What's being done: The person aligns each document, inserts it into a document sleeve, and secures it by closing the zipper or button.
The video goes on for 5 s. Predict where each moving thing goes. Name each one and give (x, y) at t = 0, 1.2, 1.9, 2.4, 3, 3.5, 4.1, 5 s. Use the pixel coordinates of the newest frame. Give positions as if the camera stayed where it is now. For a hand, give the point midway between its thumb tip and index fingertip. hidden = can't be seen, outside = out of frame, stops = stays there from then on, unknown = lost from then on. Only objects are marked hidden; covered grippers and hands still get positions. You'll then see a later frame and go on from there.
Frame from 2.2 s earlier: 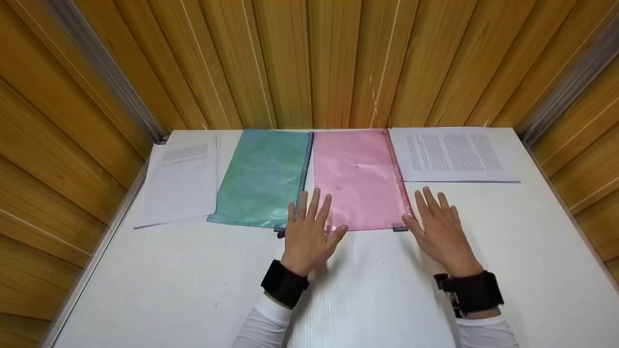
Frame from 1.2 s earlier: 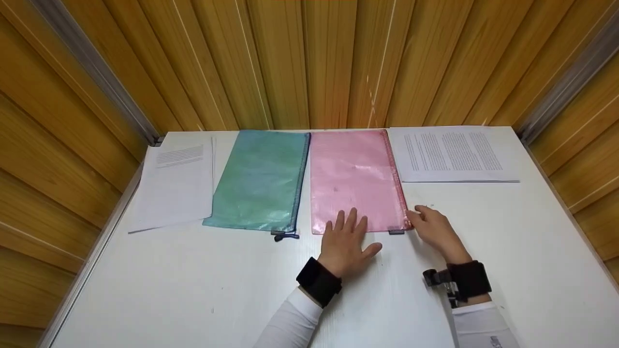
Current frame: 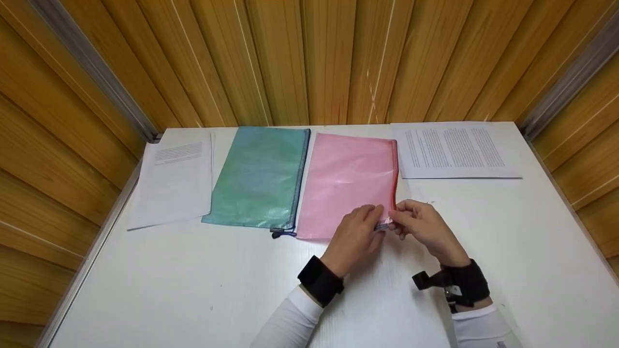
pink zippered document sleeve: (349, 187) (352, 197) (327, 202) (319, 218) (322, 222) (329, 221) stops
left hand: (387, 222) (377, 217) (360, 219) (367, 223) (371, 227) (380, 232) stops
right hand: (394, 219) (394, 221) (403, 219) (381, 230) (386, 229) (386, 238) (390, 241) (390, 240)

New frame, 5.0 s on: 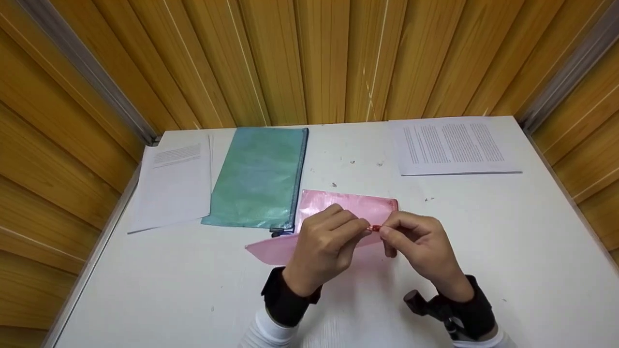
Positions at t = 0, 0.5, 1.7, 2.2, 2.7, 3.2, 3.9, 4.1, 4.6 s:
left hand: (375, 233) (374, 230) (364, 224) (360, 220) (356, 219) (353, 217) (348, 214) stops
right hand: (388, 238) (389, 237) (388, 235) (389, 231) (389, 230) (390, 229) stops

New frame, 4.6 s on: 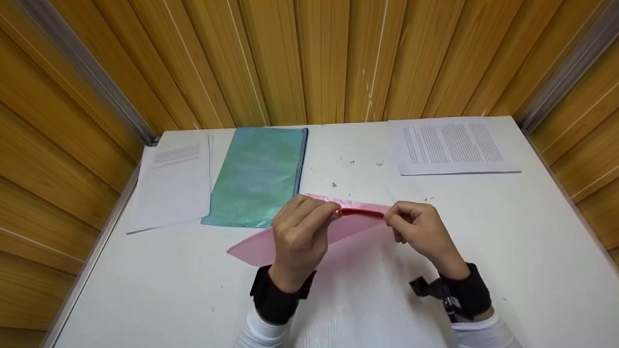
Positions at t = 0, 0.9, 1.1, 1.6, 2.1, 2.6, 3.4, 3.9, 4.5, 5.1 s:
left hand: (347, 212) (344, 212) (343, 212) (343, 211) (340, 212) (339, 212) (335, 211) (335, 212) (330, 213) (328, 212)
right hand: (392, 224) (394, 223) (395, 223) (398, 221) (400, 221) (402, 221) (405, 219) (406, 219) (408, 218) (413, 216)

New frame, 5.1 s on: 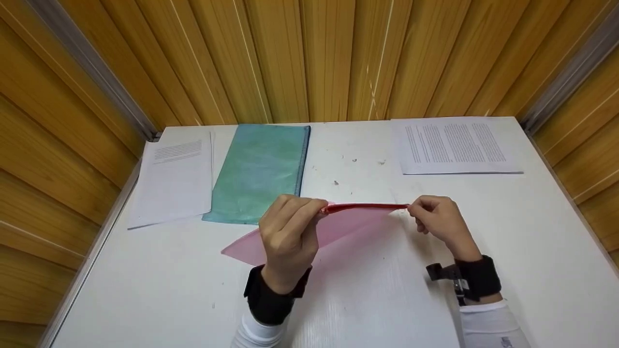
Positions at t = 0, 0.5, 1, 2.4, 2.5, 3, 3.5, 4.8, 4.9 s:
pink zippered document sleeve: (317, 227) (317, 227) (317, 228) (315, 229) (315, 229) (320, 231) (324, 234) (357, 207) (359, 206)
left hand: (332, 208) (334, 210) (331, 208) (330, 208) (331, 208) (337, 209) (345, 211) (312, 183) (303, 178)
right hand: (415, 215) (414, 214) (417, 214) (421, 222) (421, 222) (414, 211) (387, 236) (419, 214) (421, 213)

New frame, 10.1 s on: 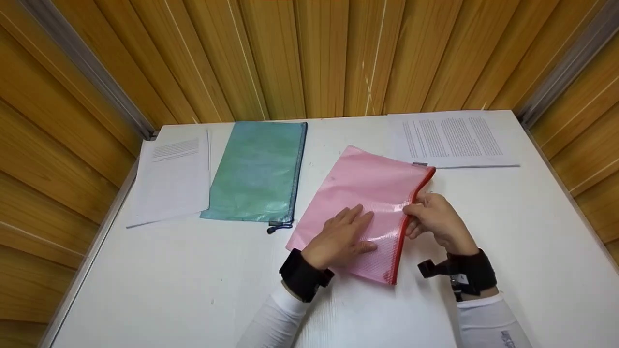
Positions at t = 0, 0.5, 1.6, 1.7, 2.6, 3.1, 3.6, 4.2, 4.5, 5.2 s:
pink zippered document sleeve: (361, 212) (365, 206) (362, 194) (362, 191) (356, 179) (352, 174) stops
printed document with full page of text: (452, 138) (452, 138) (452, 138) (452, 138) (452, 138) (452, 138) (452, 138) (452, 138) (452, 138) (461, 166)
left hand: (379, 232) (372, 234) (359, 240) (360, 249) (355, 237) (353, 228) (354, 226) (376, 223) (383, 223) (392, 232)
right hand: (408, 213) (412, 206) (412, 212) (413, 212) (413, 227) (414, 226) (422, 210) (442, 176) (440, 172) (442, 195)

